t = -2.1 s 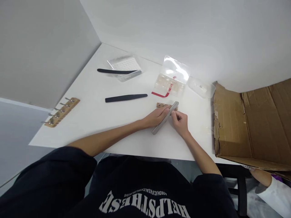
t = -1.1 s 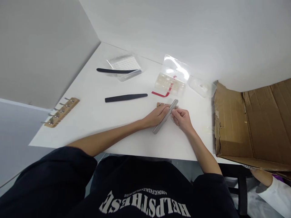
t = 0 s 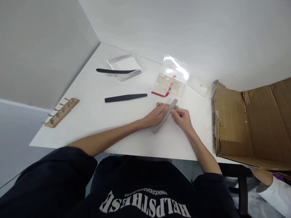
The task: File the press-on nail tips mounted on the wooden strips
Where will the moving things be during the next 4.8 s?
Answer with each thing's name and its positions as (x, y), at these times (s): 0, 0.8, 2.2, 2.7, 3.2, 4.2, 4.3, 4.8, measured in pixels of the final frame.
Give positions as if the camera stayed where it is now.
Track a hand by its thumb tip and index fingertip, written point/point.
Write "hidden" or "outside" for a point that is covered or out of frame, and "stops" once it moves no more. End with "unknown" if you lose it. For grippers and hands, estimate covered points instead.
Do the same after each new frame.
right hand: (171, 111)/(173, 119) (172, 110)/(174, 119) (173, 113)/(172, 112) (173, 114)/(171, 117) (173, 113)/(172, 117) (172, 114)/(171, 120) stops

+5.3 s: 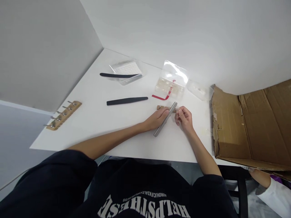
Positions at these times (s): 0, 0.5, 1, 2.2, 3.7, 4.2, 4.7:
press-on nail tip on small metal holder: (176, 111) (171, 114) (173, 113) (172, 114) (170, 116) stops
right hand: (180, 110)/(178, 115) (173, 114)/(173, 119) (173, 114)/(173, 120) (172, 114)/(173, 119) (172, 115)/(171, 120) (172, 115)/(172, 120) (171, 116)/(170, 119)

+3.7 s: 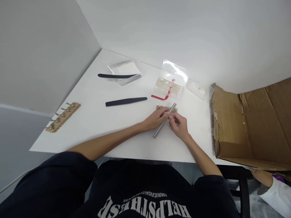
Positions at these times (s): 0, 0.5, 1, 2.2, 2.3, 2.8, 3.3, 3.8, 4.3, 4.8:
right hand: (171, 114)/(171, 120) (171, 115)/(171, 120) (171, 116)/(169, 119) (172, 113)/(172, 117) (173, 112)/(172, 118) (173, 111)/(174, 114) (175, 110)/(176, 112) (172, 116)/(171, 118) (171, 117)/(168, 116) (171, 117)/(167, 116)

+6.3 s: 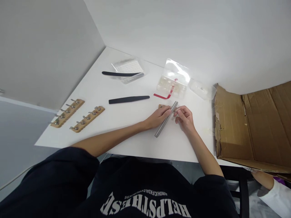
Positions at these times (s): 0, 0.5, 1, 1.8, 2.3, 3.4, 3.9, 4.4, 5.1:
press-on nail tip on small metal holder: (176, 113) (175, 111) (173, 113) (173, 113) (171, 115) (170, 118) (170, 116) (172, 113) (170, 116)
right hand: (178, 111)/(177, 112) (176, 112)/(176, 112) (173, 114)/(172, 114) (173, 114)/(173, 113) (172, 116)/(170, 115) (171, 117)/(170, 117) (172, 116)/(170, 116) stops

